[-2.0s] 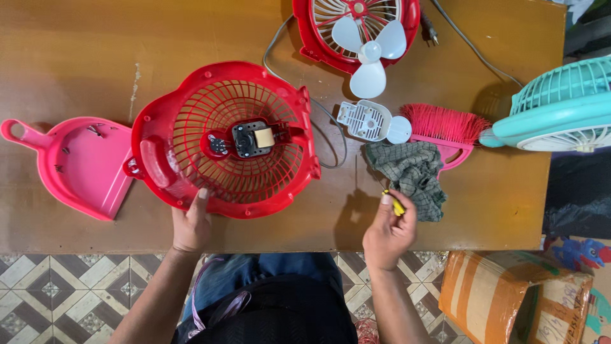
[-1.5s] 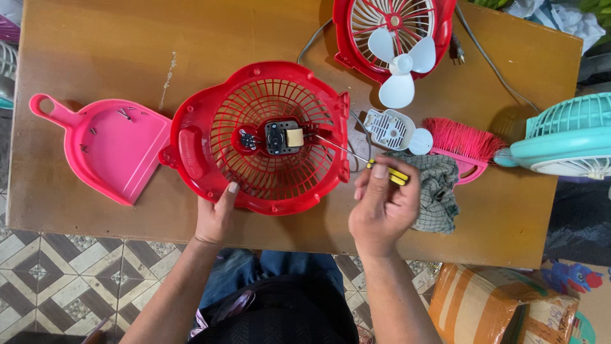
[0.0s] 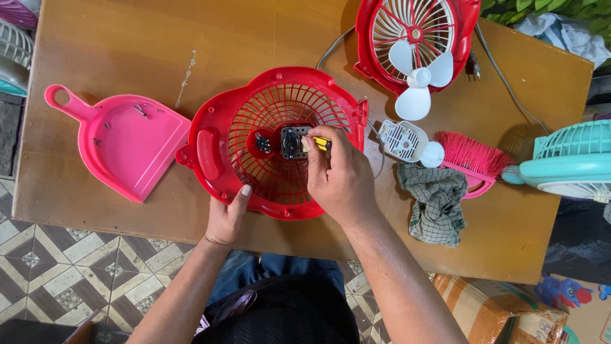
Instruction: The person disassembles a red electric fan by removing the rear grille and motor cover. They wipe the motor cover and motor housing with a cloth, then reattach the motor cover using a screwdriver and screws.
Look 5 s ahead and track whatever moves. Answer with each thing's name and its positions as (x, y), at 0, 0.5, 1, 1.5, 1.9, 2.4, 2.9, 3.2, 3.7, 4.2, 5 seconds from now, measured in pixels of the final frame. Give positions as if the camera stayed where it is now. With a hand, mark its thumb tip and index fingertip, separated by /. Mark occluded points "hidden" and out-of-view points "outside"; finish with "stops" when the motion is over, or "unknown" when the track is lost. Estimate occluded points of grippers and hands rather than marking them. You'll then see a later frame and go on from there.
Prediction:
yellow-handled screwdriver: (315, 142) (313, 144) (301, 142) hidden hidden hidden hidden hidden (315, 180) (309, 177) hidden
left hand: (246, 188)/(245, 176) (245, 190)/(243, 171) (247, 189)/(244, 175) (247, 188)/(244, 168) (248, 189)/(243, 166) (246, 192)/(248, 175) (246, 190)/(248, 172) (244, 191)/(238, 164) stops
right hand: (306, 142)/(315, 133) (303, 142)/(312, 134) (293, 142)/(302, 136) (281, 126)/(294, 126) (285, 143)/(288, 137) (270, 117)/(286, 121) (280, 148)/(285, 145) (269, 122)/(276, 128) (303, 178)/(311, 173) (300, 179)/(310, 173) (280, 172)/(289, 168)

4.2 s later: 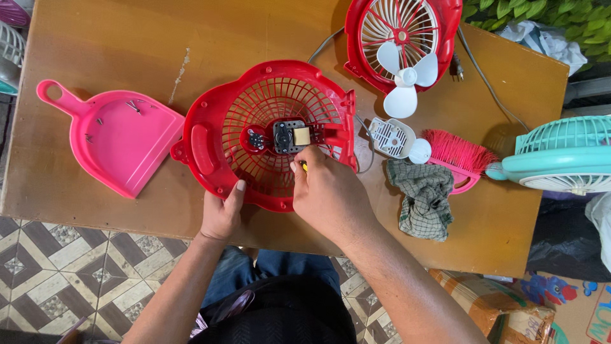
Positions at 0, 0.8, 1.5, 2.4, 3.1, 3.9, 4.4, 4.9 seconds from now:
red fan grille housing with motor: (268, 136) (270, 135) (268, 135) (268, 133) (266, 123) (285, 129) stops
yellow-handled screwdriver: (304, 164) hidden hidden hidden (379, 217) (383, 200) (394, 189) (394, 189)
left hand: (243, 183)/(238, 160) (243, 183)/(236, 158) (244, 182)/(237, 156) (243, 184)/(236, 161) (224, 183)/(226, 166) (228, 199)/(247, 188) (243, 193)/(250, 189) (249, 199)/(250, 190)
right hand: (294, 167)/(304, 162) (275, 158)/(285, 154) (287, 163)/(286, 140) (284, 153)/(301, 153) (376, 226)/(382, 217) (371, 212)/(383, 194) (400, 202)/(409, 186) (399, 159)/(417, 128)

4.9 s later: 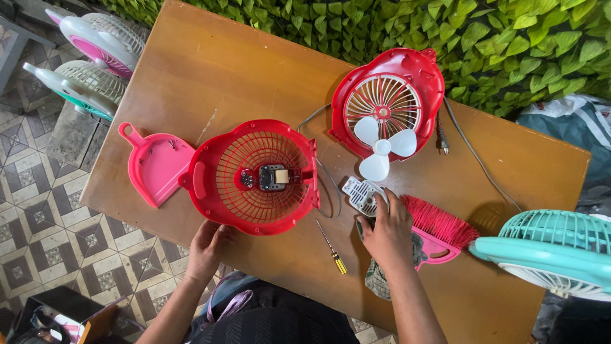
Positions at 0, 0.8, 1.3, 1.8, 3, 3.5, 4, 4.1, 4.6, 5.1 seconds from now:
white slotted motor cover: (369, 198) (354, 229) (277, 274) (237, 202) (266, 188) (248, 182) (255, 183) stops
left hand: (225, 226)/(231, 219) (218, 238)/(222, 230) (267, 296)/(262, 231) (226, 230)/(205, 177) (245, 211)/(223, 166) (230, 199)/(224, 166) (227, 193)/(229, 166) (225, 192)/(229, 167) (222, 192)/(231, 170) (233, 195)/(232, 171)
right hand: (360, 219)/(379, 193) (381, 220)/(352, 226) (286, 255)/(278, 258) (312, 280)/(310, 271) (267, 177)/(271, 157) (254, 201)/(248, 158) (257, 200)/(256, 161) (257, 201)/(256, 161) (260, 198)/(256, 161) (266, 194)/(258, 159)

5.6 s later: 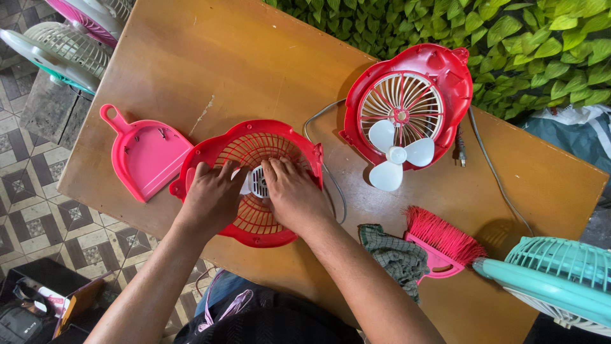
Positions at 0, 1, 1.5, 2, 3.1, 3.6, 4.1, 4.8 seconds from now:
left hand: (242, 195)/(247, 167) (232, 193)/(243, 171) (234, 195)/(242, 169) (231, 192)/(238, 171) (262, 201)/(259, 161) (261, 203)/(260, 161) (223, 204)/(218, 173) (168, 141)/(168, 137)
right hand: (274, 196)/(269, 160) (284, 196)/(276, 167) (285, 197)/(278, 165) (287, 198)/(277, 166) (304, 224)/(317, 207) (322, 267)/(334, 247) (325, 262)/(340, 246) (327, 260)/(339, 252)

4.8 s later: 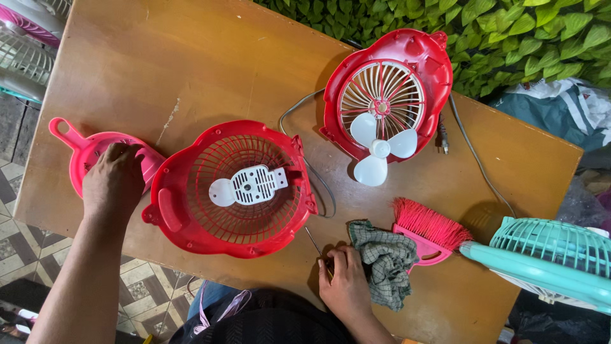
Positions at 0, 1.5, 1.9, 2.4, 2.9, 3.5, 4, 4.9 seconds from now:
yellow-handled screwdriver: (320, 253) (303, 261) (301, 199) (280, 165) (280, 174) (265, 180) (266, 175) (288, 183)
small metal screw: hidden (276, 255) (294, 201) hidden hidden hidden hidden hidden
left hand: (140, 157)/(139, 152) (270, 248)/(275, 254) (248, 209)/(233, 162) (258, 212)/(250, 167) (251, 212)/(247, 171) (249, 214)/(248, 173) (244, 213)/(243, 172) (253, 216)/(240, 167)
right hand: (321, 263)/(332, 255) (281, 262)/(284, 251) (300, 206)/(303, 196) (285, 176)/(290, 175) (285, 190)/(290, 186) (277, 196)/(278, 193) (280, 196)/(282, 193) (296, 203)/(295, 183)

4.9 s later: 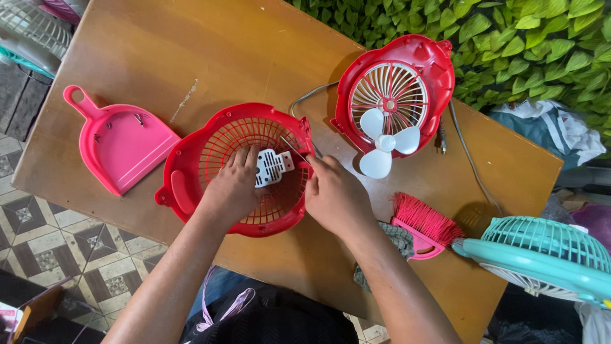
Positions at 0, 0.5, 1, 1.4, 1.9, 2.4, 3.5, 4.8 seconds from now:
yellow-handled screwdriver: (305, 159) (329, 175) (316, 168) (315, 167) (297, 168) hidden hidden hidden
left hand: (262, 193)/(254, 144) (269, 186)/(258, 144) (264, 186)/(259, 144) (265, 187)/(258, 143) (262, 186)/(258, 142) (259, 188)/(258, 143) (251, 185)/(259, 142) (251, 186)/(261, 143)
right hand: (311, 178)/(311, 160) (317, 168)/(326, 168) (313, 172)/(319, 163) (310, 172)/(316, 162) (298, 170)/(308, 166) (295, 171)/(304, 169) (292, 175)/(300, 167) (301, 179)/(297, 165)

